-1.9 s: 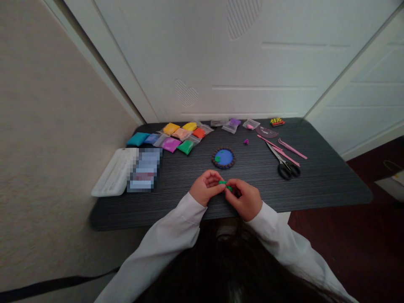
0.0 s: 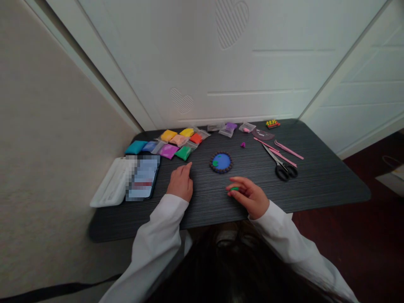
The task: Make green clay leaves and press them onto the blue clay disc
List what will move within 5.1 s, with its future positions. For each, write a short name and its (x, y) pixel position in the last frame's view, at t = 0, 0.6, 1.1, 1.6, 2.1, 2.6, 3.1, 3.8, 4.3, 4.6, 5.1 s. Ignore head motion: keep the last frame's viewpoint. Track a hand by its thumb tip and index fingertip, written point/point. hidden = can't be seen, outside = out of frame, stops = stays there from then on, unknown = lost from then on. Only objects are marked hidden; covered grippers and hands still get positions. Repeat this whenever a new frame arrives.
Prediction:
right hand: (233, 193)/(232, 182) (232, 191)/(234, 185) (238, 184)/(232, 177) (235, 190)/(236, 189) (235, 189)/(235, 193) (237, 187)/(231, 179) (231, 195)/(238, 191) (233, 193)/(231, 189) (231, 195)/(236, 198) (234, 189)/(229, 185) (233, 202)/(227, 190)

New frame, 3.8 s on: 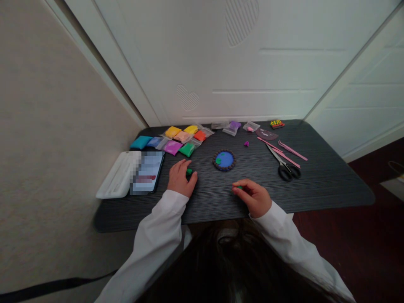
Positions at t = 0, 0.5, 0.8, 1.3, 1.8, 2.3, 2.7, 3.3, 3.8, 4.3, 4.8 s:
small piece of green clay: (239, 187) (242, 192) (234, 186) (231, 189) (228, 193) (233, 190) (232, 187) (229, 184) (229, 187) stops
left hand: (196, 173)/(192, 162) (195, 173)/(192, 162) (196, 173)/(191, 162) (196, 173)/(192, 163) (196, 174)/(192, 163) (197, 173)/(193, 163) (197, 174)/(193, 163) (197, 173)/(193, 163) (196, 173)/(194, 162) (227, 191)/(228, 184) (226, 189)/(225, 185)
right hand: (235, 191)/(234, 187) (233, 193)/(238, 196) (236, 187)/(231, 183) (235, 200)/(229, 188) (236, 212)/(230, 193) (234, 195)/(232, 189) (233, 213)/(228, 190) (230, 209)/(225, 186) (233, 196)/(230, 180) (230, 193)/(227, 189) (229, 195)/(229, 191)

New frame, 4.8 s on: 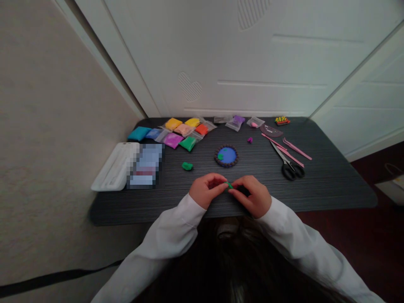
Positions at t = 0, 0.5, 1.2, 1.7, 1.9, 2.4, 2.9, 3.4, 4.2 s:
left hand: (229, 186)/(227, 182) (227, 185)/(227, 180) (225, 184)/(223, 172) (225, 185)/(222, 171) (222, 187)/(221, 172) (223, 189)/(222, 171) (224, 188)/(220, 170) (223, 189)/(220, 174) (222, 187)/(217, 171)

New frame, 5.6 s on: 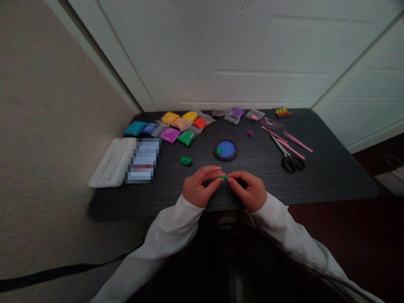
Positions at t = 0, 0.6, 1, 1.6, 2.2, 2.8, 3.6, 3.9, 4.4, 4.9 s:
left hand: (223, 182)/(220, 169) (221, 182)/(220, 166) (219, 182)/(218, 168) (221, 182)/(221, 169) (218, 181)/(217, 169) stops

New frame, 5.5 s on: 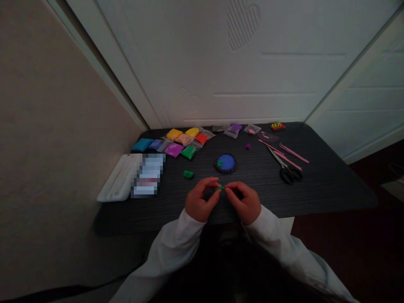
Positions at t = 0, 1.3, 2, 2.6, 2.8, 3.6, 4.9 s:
small piece of green clay: (221, 187) (206, 180) stops
left hand: (219, 193)/(217, 179) (210, 183)/(206, 173) (213, 184)/(209, 175) (214, 186)/(210, 177) (214, 186)/(211, 177) (213, 184)/(209, 178) (212, 184)/(205, 174)

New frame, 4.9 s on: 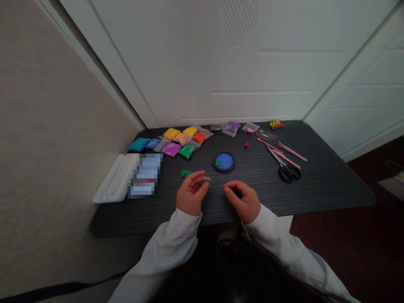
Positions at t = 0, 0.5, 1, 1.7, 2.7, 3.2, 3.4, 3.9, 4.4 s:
small piece of green clay: (206, 181) (206, 180) (207, 180) (206, 180) (205, 180) (208, 182) (210, 180) (219, 187) (221, 187)
left hand: (210, 183)/(203, 173) (208, 183)/(202, 173) (207, 182)/(201, 172) (206, 182)/(198, 171) (206, 181)/(194, 169) (206, 182)/(196, 169) (208, 183)/(195, 167) (216, 189)/(211, 172) (218, 191)/(214, 174)

